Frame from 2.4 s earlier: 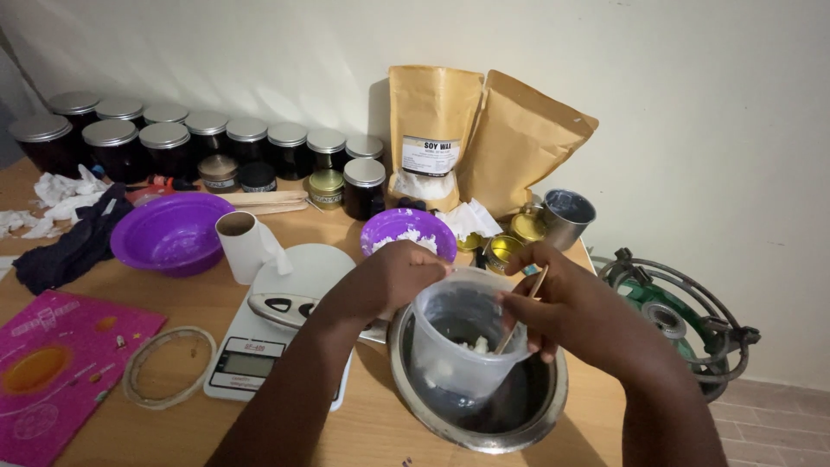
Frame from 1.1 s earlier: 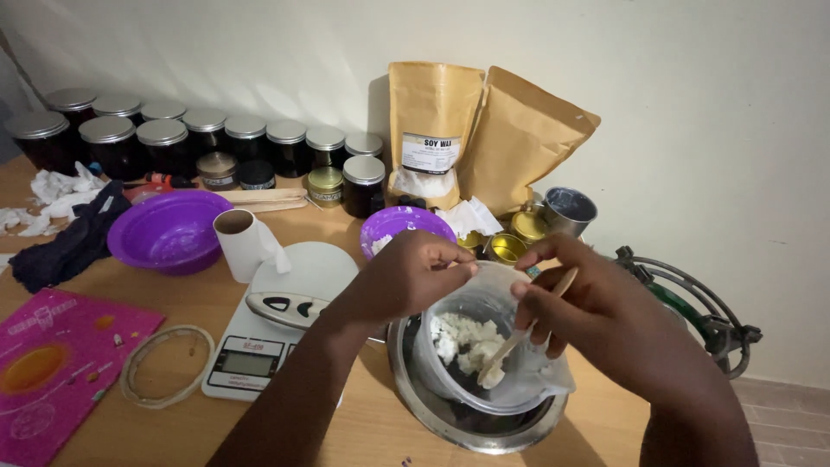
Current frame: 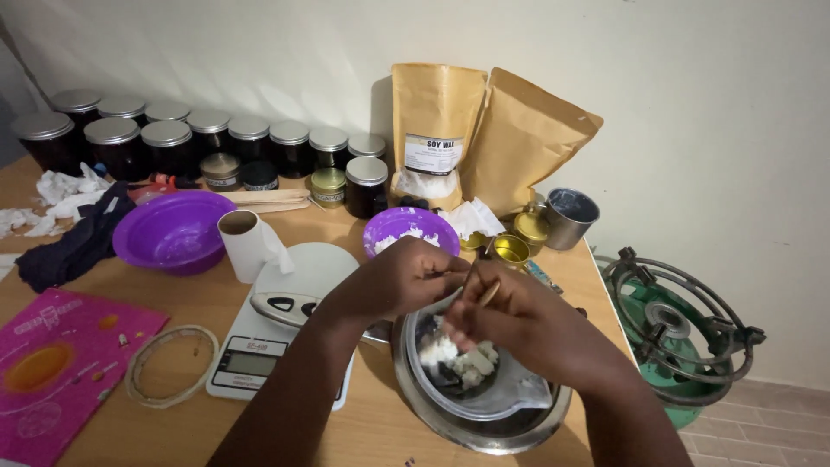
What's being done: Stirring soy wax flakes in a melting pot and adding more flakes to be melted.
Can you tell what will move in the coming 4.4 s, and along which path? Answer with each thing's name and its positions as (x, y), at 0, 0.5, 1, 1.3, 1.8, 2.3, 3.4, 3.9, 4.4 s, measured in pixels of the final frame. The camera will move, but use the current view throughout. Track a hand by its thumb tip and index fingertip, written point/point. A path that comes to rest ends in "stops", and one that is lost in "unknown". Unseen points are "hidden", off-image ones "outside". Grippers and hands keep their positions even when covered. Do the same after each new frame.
flat wooden stirring stick: (477, 311) (482, 304) (488, 297) (461, 324) (480, 325) (475, 320) (476, 328) (485, 296) (501, 297)
right hand: (463, 306)/(465, 321) (523, 344)/(481, 356) (510, 272)/(485, 279) (473, 292)/(459, 310) (526, 318)/(476, 327) (493, 287)/(471, 304) (488, 320)/(457, 326) (478, 279)/(478, 270) (494, 281)/(501, 282)

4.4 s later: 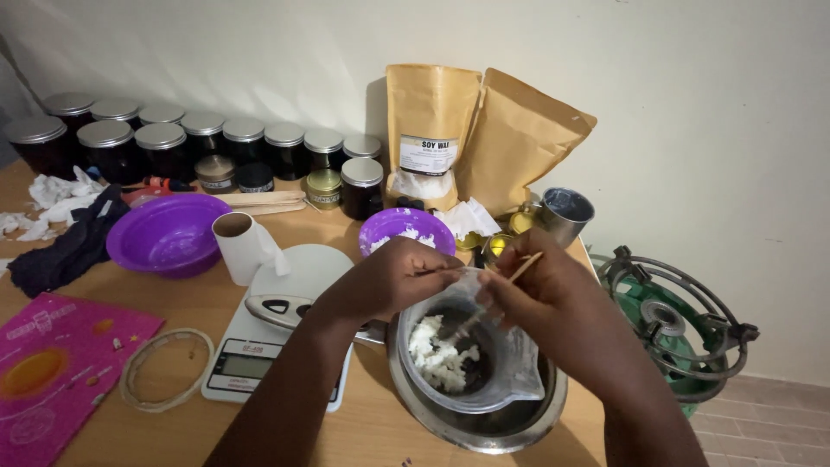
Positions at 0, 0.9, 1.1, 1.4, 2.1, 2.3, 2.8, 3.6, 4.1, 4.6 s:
clear plastic measuring jug: (468, 344) (477, 333) (481, 330) (472, 339) (463, 348) stops
flat wooden stirring stick: (494, 297) (555, 290) (550, 289) (511, 279) (483, 341) (514, 305) (480, 303) (647, 241) (565, 268) (633, 235)
left hand: (460, 279)/(461, 291) (461, 267)/(414, 280) (464, 264)/(418, 277) (462, 272)/(423, 294) (458, 277)/(430, 298) (460, 282)/(472, 274) (466, 281)/(466, 296) (460, 283)/(467, 286) (460, 279)/(426, 303) (461, 280)/(414, 297)
right hand: (488, 281)/(495, 282) (572, 243)/(557, 254) (559, 247)/(546, 256) (523, 254)/(495, 275) (494, 308)/(478, 316) (536, 263)/(516, 291) (474, 275)/(465, 301) (680, 199)/(678, 215) (616, 222)/(589, 228) (695, 195)/(691, 197)

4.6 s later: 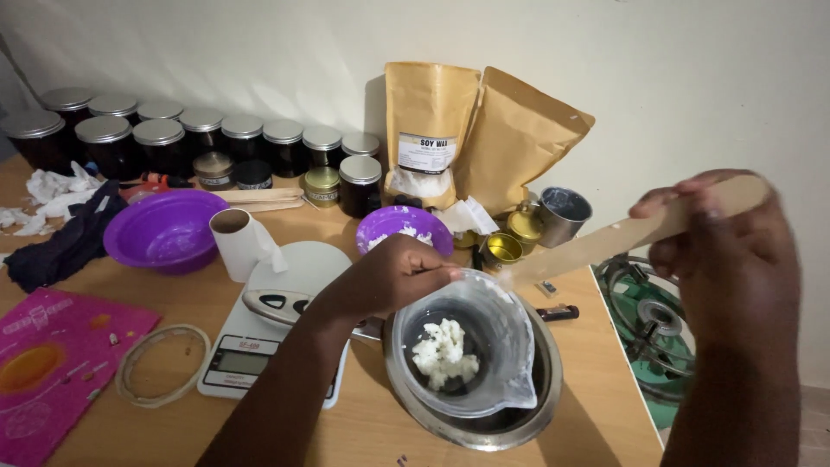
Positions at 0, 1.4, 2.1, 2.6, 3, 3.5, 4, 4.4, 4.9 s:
clear plastic measuring jug: (463, 342) (475, 320) stops
flat wooden stirring stick: (632, 232) (572, 277) (561, 259) (525, 262) (552, 275) (566, 272) (580, 261) (582, 253) (585, 267)
left hand: (461, 277)/(413, 293) (454, 255)/(415, 273) (450, 259)/(409, 270) (450, 262)/(413, 285) (443, 254)/(413, 279) (444, 259)/(410, 267) (445, 262)/(410, 270) (444, 264)/(413, 271) (436, 261)/(405, 260)
right hand: (694, 192)/(689, 195) (594, 223)/(591, 234) (588, 209)/(582, 211) (539, 216)/(540, 211) (577, 224)/(580, 212) (597, 221)/(587, 215) (613, 216)/(603, 216) (628, 213)/(623, 206) (624, 220)/(620, 215)

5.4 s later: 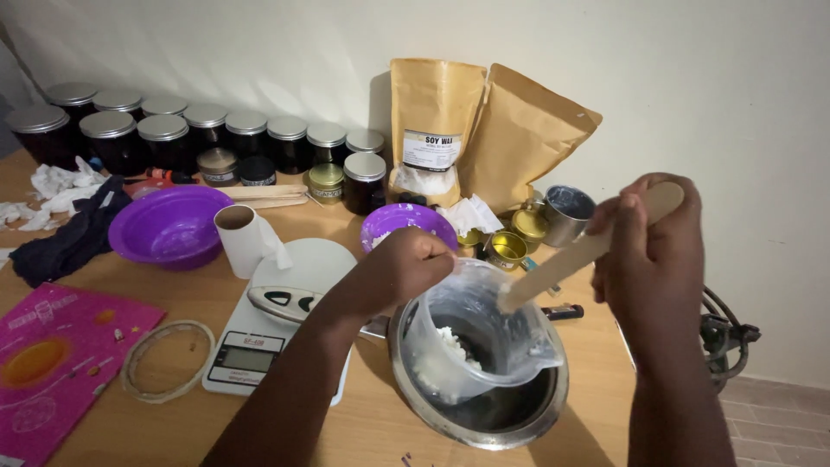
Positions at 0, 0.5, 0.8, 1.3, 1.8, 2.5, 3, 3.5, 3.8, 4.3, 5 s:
clear plastic measuring jug: (477, 330) (476, 325) (486, 341) (485, 318) (479, 323) (484, 331) (482, 346) stops
flat wooden stirring stick: (590, 248) (606, 246) (571, 246) (570, 275) (564, 254) (550, 256) (495, 275) (509, 267) (500, 318) (486, 312) (501, 327)
left hand: (447, 263)/(412, 265) (446, 263)/(411, 262) (464, 270)/(420, 275) (453, 252)/(418, 264) (452, 254)/(425, 279) (455, 259)/(427, 285) (463, 260)/(448, 291) (470, 259)/(437, 281) (471, 260)/(432, 280) (476, 263)/(458, 297) (476, 267)/(436, 285)
right hand: (633, 195)/(629, 200) (651, 201)/(643, 199) (609, 194)/(605, 200) (599, 227)/(599, 220) (600, 204)/(596, 197) (571, 205)/(572, 200) (515, 254)/(506, 259) (535, 259)/(510, 270) (500, 315)/(480, 326) (505, 287)/(466, 302) (538, 333)/(495, 330)

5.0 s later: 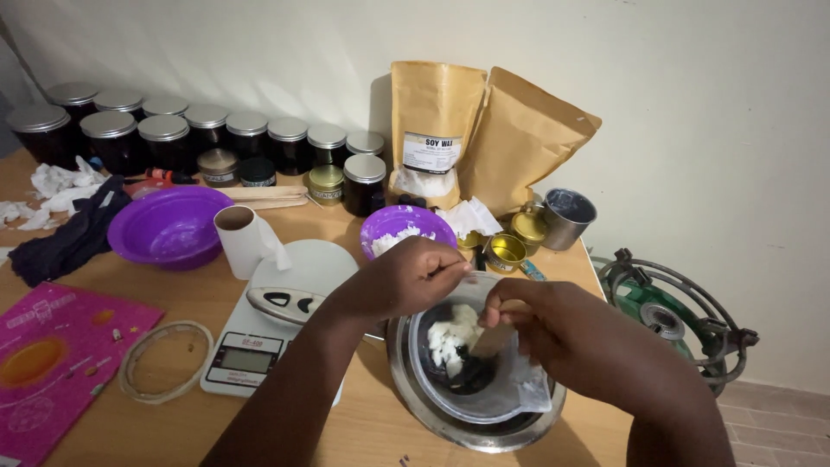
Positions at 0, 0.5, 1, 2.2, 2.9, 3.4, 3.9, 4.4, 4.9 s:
flat wooden stirring stick: (498, 331) (468, 322) (490, 310) (476, 299) (480, 336) (482, 301) (454, 315) (489, 320) (478, 290)
left hand: (473, 271)/(433, 289) (470, 275)/(440, 296) (467, 269)/(437, 288) (461, 265)/(416, 273) (463, 268)/(418, 278) (465, 269)/(427, 290) (465, 270)/(431, 295) (462, 267)/(416, 278) (464, 268)/(415, 277)
right hand: (535, 338)/(492, 334) (465, 312)/(452, 338) (500, 270)/(480, 301) (482, 260)/(471, 286) (470, 283)/(470, 323) (497, 275)/(476, 294) (464, 269)/(456, 301) (481, 287)/(480, 307) (486, 260)/(478, 276)

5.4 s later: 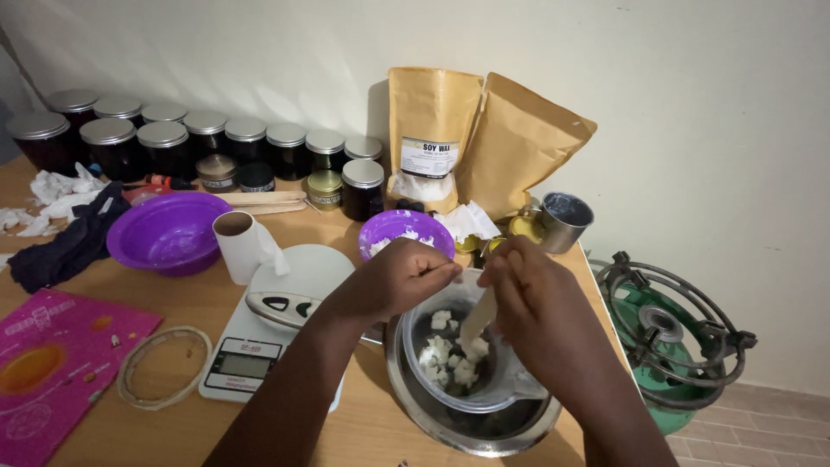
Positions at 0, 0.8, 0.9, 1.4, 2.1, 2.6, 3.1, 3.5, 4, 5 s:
flat wooden stirring stick: (488, 304) (479, 327) (470, 322) (480, 293) (480, 316) (475, 293) (474, 344) (464, 309) (478, 340) (454, 308)
right hand: (493, 257)/(485, 287) (472, 297)/(476, 321) (469, 305)/(460, 323) (509, 250)/(487, 274) (488, 292)/(470, 307) (492, 253)/(478, 273) (469, 290)/(471, 332) (467, 281)/(458, 299) (468, 298)/(476, 329) (472, 260)/(464, 286)

